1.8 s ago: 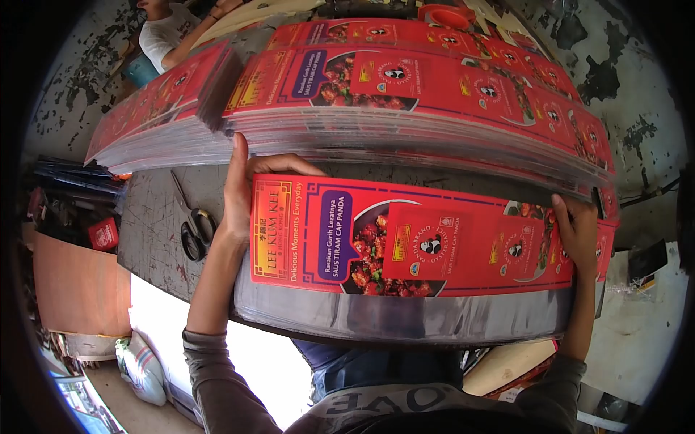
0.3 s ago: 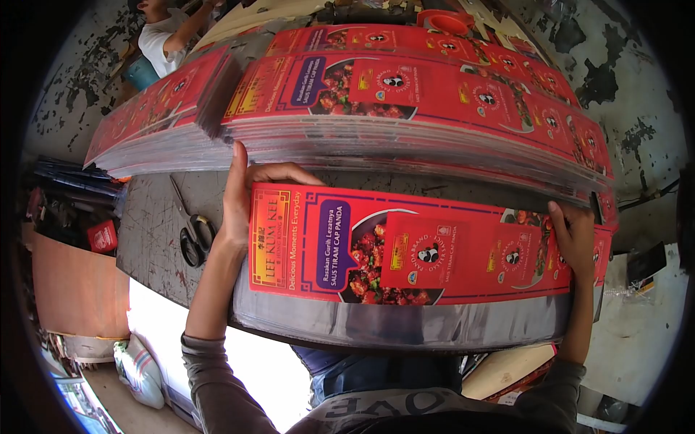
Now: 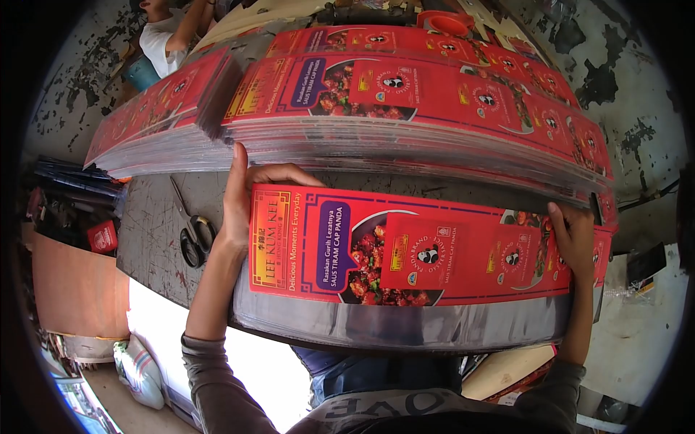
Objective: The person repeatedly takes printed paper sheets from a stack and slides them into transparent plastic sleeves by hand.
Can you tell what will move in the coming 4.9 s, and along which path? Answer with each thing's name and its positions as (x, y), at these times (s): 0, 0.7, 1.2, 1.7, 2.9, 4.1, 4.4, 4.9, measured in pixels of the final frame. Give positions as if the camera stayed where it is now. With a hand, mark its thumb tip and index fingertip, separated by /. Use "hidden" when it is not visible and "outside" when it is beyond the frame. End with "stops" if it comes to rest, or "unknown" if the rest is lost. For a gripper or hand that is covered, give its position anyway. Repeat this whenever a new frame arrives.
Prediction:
left hand: (233, 138)/(315, 187) (230, 141)/(317, 187) (233, 142)/(320, 188) (249, 143)/(321, 188) (249, 139)/(322, 188) unknown
right hand: (551, 204)/(558, 221) (553, 204)/(559, 220) (548, 204)/(557, 218) (660, 222)/(658, 222) (647, 278)/(650, 277) (649, 272)/(651, 278) (648, 271)/(649, 279) (645, 269)/(645, 279)

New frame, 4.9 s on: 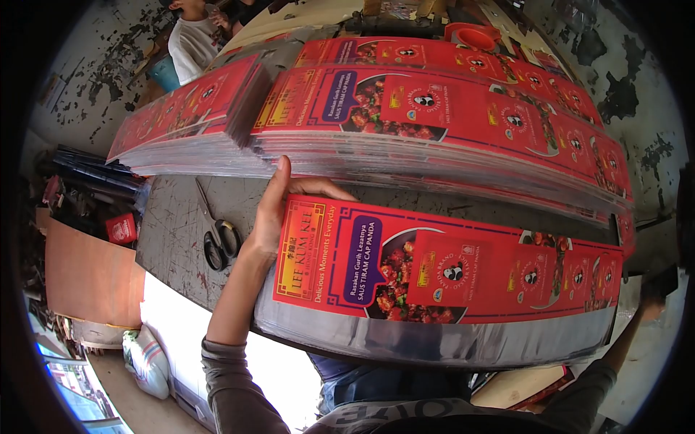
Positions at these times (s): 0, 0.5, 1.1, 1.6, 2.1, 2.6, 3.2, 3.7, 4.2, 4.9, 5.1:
right hand: (658, 291)/(657, 300) (661, 298)/(662, 300) (660, 300)/(662, 299) (660, 300)/(662, 298) (660, 300)/(662, 299) (660, 300)/(661, 299) (659, 300)/(661, 298) (659, 300)/(661, 298) (659, 300)/(661, 300) (677, 223)/(679, 207) (554, 275)/(567, 216)

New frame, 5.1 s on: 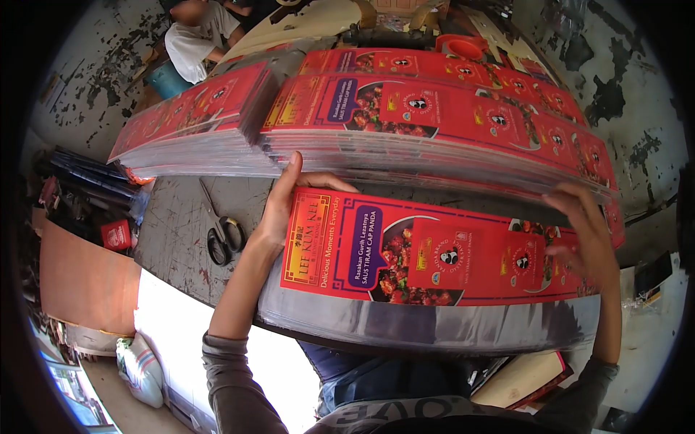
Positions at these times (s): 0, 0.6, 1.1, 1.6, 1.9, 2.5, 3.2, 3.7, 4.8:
red printed oyster sauce sheet: (454, 256) (448, 254) (448, 254) (466, 223) (459, 181) (306, 150) (448, 224) stops
transparent plastic sleeve: (437, 324) (437, 324) (437, 324) (437, 324) (437, 324) (444, 306) (442, 301) (422, 278) (423, 287)
left hand: (292, 149)/(352, 193) (294, 146)/(351, 191) (292, 146)/(351, 191) (307, 232)/(285, 199) (331, 263)/(321, 225) (317, 286)/(319, 281) (294, 260)/(278, 237) (281, 243)/(281, 214) (281, 242)/(288, 209)
right hand: (542, 253)/(550, 199) (496, 276)/(503, 212) (525, 231)/(576, 179) (522, 230)/(552, 217) (533, 194)/(553, 182) (279, 93)/(326, 101) (508, 216)/(525, 211) (508, 226)/(532, 218) (515, 230)/(539, 217)

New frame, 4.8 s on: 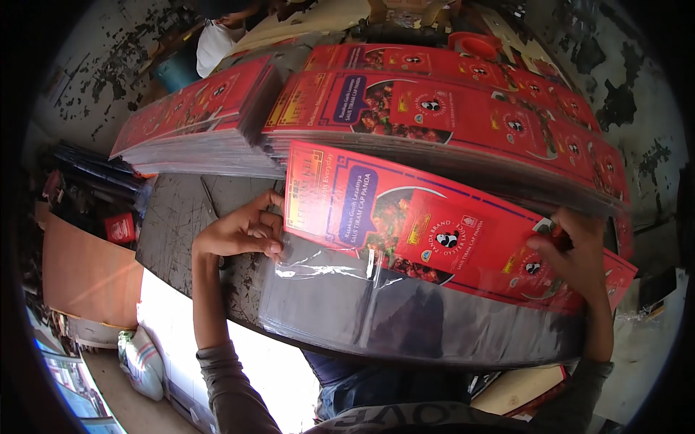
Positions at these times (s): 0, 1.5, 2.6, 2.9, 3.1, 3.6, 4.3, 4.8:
red printed oyster sauce sheet: (454, 239) (469, 274) (467, 281) (464, 279) stops
transparent plastic sleeve: (429, 309) (461, 313) (461, 309) (457, 305) stops
left hand: (281, 248)/(289, 213) (353, 290)/(345, 215) (339, 265)/(328, 211) (324, 253)/(320, 214) (324, 249)/(319, 213) (310, 242)/(310, 219) (310, 239)/(315, 219) (308, 239)/(311, 224)
right hand: (528, 245)/(554, 233) (560, 314)/(593, 258) (600, 281)/(609, 259) (602, 277)/(608, 262) (604, 278)/(608, 262) (602, 278)/(609, 261) (596, 276)/(607, 260) (595, 276)/(605, 261)

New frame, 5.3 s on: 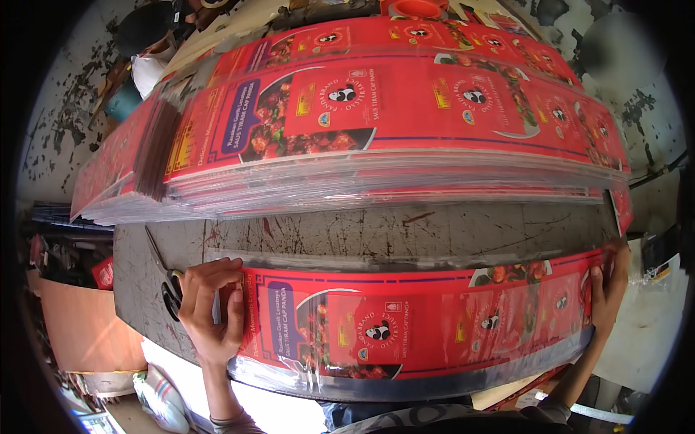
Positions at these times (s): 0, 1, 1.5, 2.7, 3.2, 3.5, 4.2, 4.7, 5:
red printed oyster sauce sheet: (418, 324) (415, 347) (414, 346) (411, 345) (411, 344) (415, 398) outside outside (430, 423)
transparent plastic sleeve: (416, 339) (415, 352) (414, 348) (411, 347) (411, 346) (415, 398) outside outside (430, 423)
left hand: (234, 292)/(233, 277) (260, 298)/(234, 286) (252, 299)/(231, 286) (255, 288)/(239, 287) (253, 289)/(238, 284) (211, 350)/(187, 342) outside/(206, 394) (237, 427)/(260, 384) (263, 431)/(271, 378)
right hand: (596, 266)/(608, 243) (596, 267)/(608, 268) (597, 270)/(609, 270) (592, 265)/(606, 272) (593, 268)/(607, 274) (635, 303)/(634, 316) (628, 374)/(636, 350) (611, 394)/(621, 377) (626, 369)/(626, 371)

